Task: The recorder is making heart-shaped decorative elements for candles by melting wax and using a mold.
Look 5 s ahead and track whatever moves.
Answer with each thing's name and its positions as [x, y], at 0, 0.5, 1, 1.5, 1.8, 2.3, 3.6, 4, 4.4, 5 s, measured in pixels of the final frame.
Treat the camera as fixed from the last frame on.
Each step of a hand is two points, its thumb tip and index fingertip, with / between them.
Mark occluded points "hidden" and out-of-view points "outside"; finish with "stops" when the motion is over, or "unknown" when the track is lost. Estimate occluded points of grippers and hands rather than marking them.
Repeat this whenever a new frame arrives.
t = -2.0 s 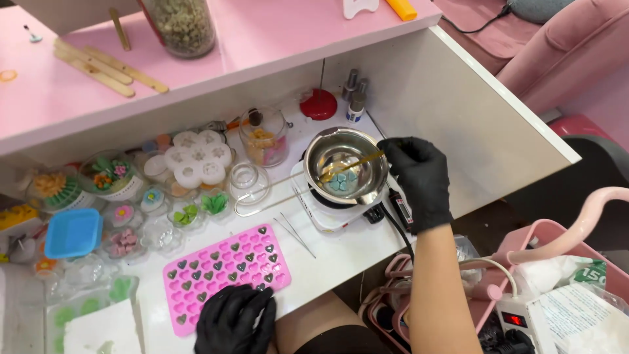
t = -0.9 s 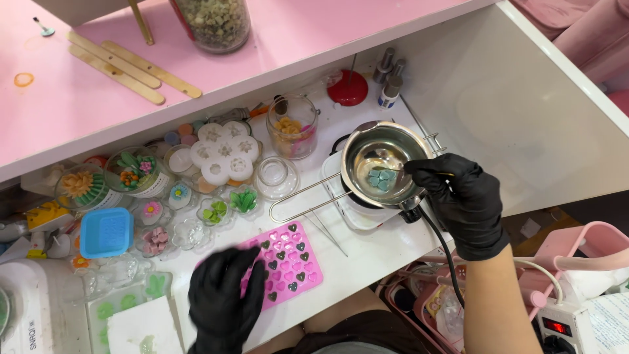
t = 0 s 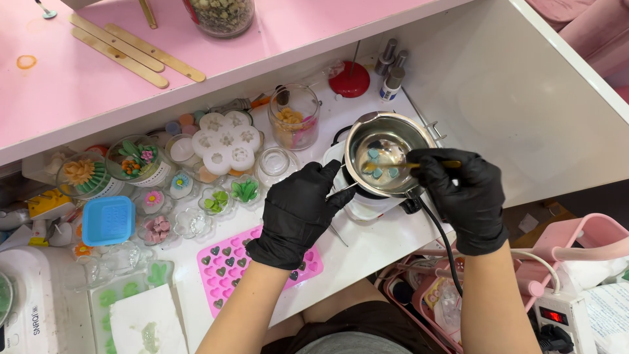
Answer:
long gold stirring spoon: [411, 165] [420, 162] [423, 167] [430, 154] [428, 156] [445, 153] [442, 141] [432, 153] [428, 160] [437, 146]
left hand: [350, 191]/[338, 165] [348, 192]/[337, 164] [339, 197]/[319, 159] [170, 310]/[147, 294] [189, 330]/[180, 298] [187, 330]/[184, 293] [189, 324]/[184, 293] [189, 325]/[185, 292] [190, 322]/[185, 291] [190, 316]/[189, 287]
right hand: [426, 158]/[421, 150] [432, 155]/[430, 150] [433, 157]/[430, 151] [435, 150]/[432, 148] [434, 147]/[434, 148] [462, 131]/[452, 137] [476, 129]/[462, 133] [466, 137]/[460, 141] [455, 143]/[444, 146] [467, 140]/[458, 140]

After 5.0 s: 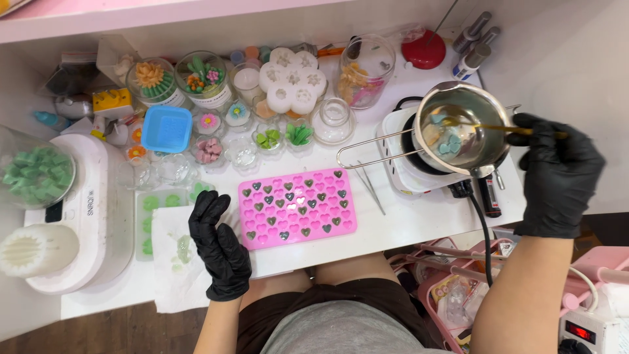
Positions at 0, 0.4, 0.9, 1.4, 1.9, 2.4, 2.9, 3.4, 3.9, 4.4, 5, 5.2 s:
long gold stirring spoon: [506, 129] [507, 136] [488, 136] [484, 138] [488, 136] [484, 146] [524, 147] [499, 147] [486, 146] [495, 133] [501, 137] [498, 132]
left hand: [225, 223]/[226, 199] [226, 219]/[225, 197] [228, 217]/[227, 195] [228, 216]/[228, 194] [229, 217]/[230, 196] [229, 216]/[231, 196] [230, 212]/[233, 194] [230, 211]/[234, 193] [231, 210]/[235, 192] [202, 230]/[198, 203] [225, 199]/[193, 188] [226, 199]/[196, 188]
right hand: [543, 127]/[532, 126] [548, 132]/[537, 131] [517, 143]/[507, 136] [503, 146]/[498, 134] [503, 143]/[497, 132] [515, 142]/[508, 137] [556, 142]/[545, 141] [525, 146]/[518, 139] [512, 147]/[508, 137] [512, 135]/[505, 131] [522, 137]/[508, 139] [527, 133]/[507, 133]

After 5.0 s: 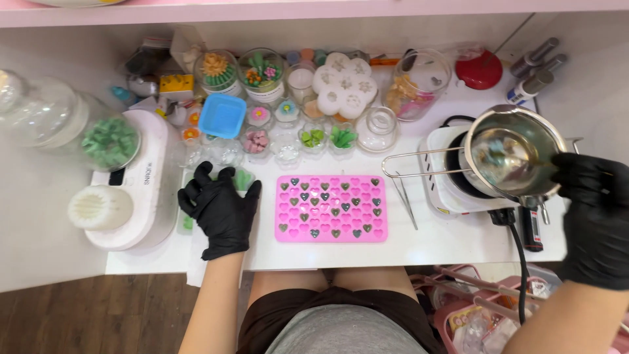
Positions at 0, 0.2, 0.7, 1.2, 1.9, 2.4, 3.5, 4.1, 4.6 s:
long gold stirring spoon: [550, 165] [547, 160] [539, 165] [551, 167] [565, 162] [544, 168] [559, 182] [541, 180] [543, 185]
small translucent silicone mold with green wax: [243, 179] [245, 180] [279, 175] [359, 203] [361, 208] [370, 212] [455, 183] [449, 181] [430, 161]
left hand: [259, 187]/[232, 173] [259, 187]/[234, 173] [283, 190]/[277, 167] [359, 197]/[377, 184] [355, 205]/[372, 193] [349, 202]/[370, 192] [446, 220]/[447, 159] [441, 216]/[437, 159] [428, 196]/[420, 140]
right hand: [575, 168]/[558, 169] [580, 165]/[557, 163] [575, 160]/[560, 158] [579, 163]/[567, 161] [586, 160]/[573, 160] [577, 166]/[567, 159] [589, 184]/[581, 179] [591, 180]/[572, 178] [594, 183]/[572, 179]

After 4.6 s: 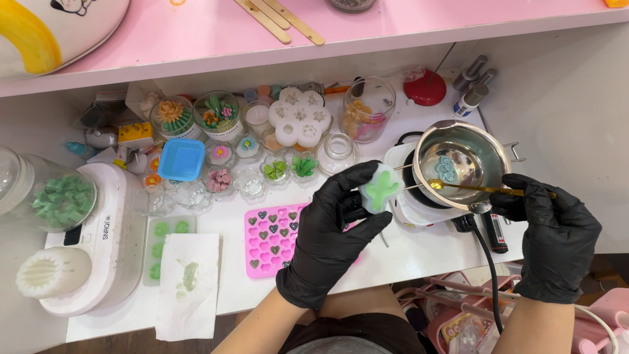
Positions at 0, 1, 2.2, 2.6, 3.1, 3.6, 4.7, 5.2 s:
long gold stirring spoon: [493, 190] [498, 192] [513, 182] [501, 178] [502, 182] [517, 182] [524, 179] [527, 183]
small translucent silicone mold with green wax: [380, 189] [346, 182] [349, 191] [362, 203] [358, 215] [325, 244] [202, 222] [209, 209]
left hand: [387, 219]/[371, 167] [353, 210]/[335, 171] [358, 216]/[337, 169] [361, 213]/[351, 185] [358, 224]/[347, 197] [323, 249]/[312, 226] [210, 217]/[195, 211] [399, 203]/[387, 166]
right hand: [534, 184]/[516, 182] [528, 200]/[528, 193] [537, 186]/[525, 180] [527, 185]/[519, 174] [524, 188]/[514, 177] [549, 180]/[534, 175] [565, 180]/[548, 174] [578, 189]/[562, 184]

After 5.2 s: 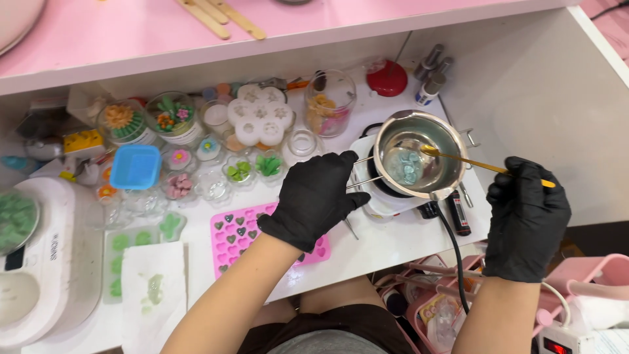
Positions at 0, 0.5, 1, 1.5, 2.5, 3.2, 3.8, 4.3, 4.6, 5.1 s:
long gold stirring spoon: [488, 167] [491, 178] [461, 167] [463, 171] [434, 167] [460, 160] [444, 156] [454, 161] [440, 165] [461, 153]
left hand: [367, 196]/[353, 161] [377, 196]/[371, 170] [378, 194]/[368, 161] [375, 196]/[361, 159] [202, 237]/[204, 220] [206, 236]/[209, 219] [208, 235]/[210, 218] stops
right hand: [534, 170]/[520, 166] [522, 177]/[506, 177] [470, 171]/[470, 161] [472, 170]/[467, 161] [449, 167]/[445, 159] [473, 160]/[466, 152] [463, 162]/[460, 149] [467, 161]/[459, 150] [466, 163]/[457, 153] [487, 153]/[475, 149]

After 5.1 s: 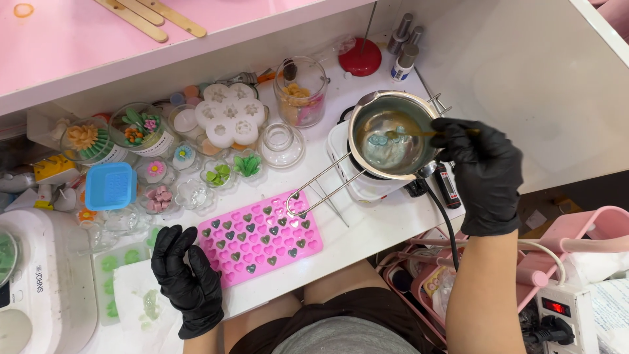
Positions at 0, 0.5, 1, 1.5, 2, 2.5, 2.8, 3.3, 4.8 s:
long gold stirring spoon: [434, 132] [426, 142] [417, 142] [417, 138] [411, 135] [411, 136] [414, 138] [432, 129] [433, 145]
right hand: [460, 129]/[448, 125] [451, 134]/[440, 128] [437, 136]/[433, 130] [440, 133]/[433, 127] [431, 131]/[426, 126] [429, 134]/[426, 127] [431, 135]/[428, 130] [445, 133]/[438, 123] [454, 145]/[450, 134]

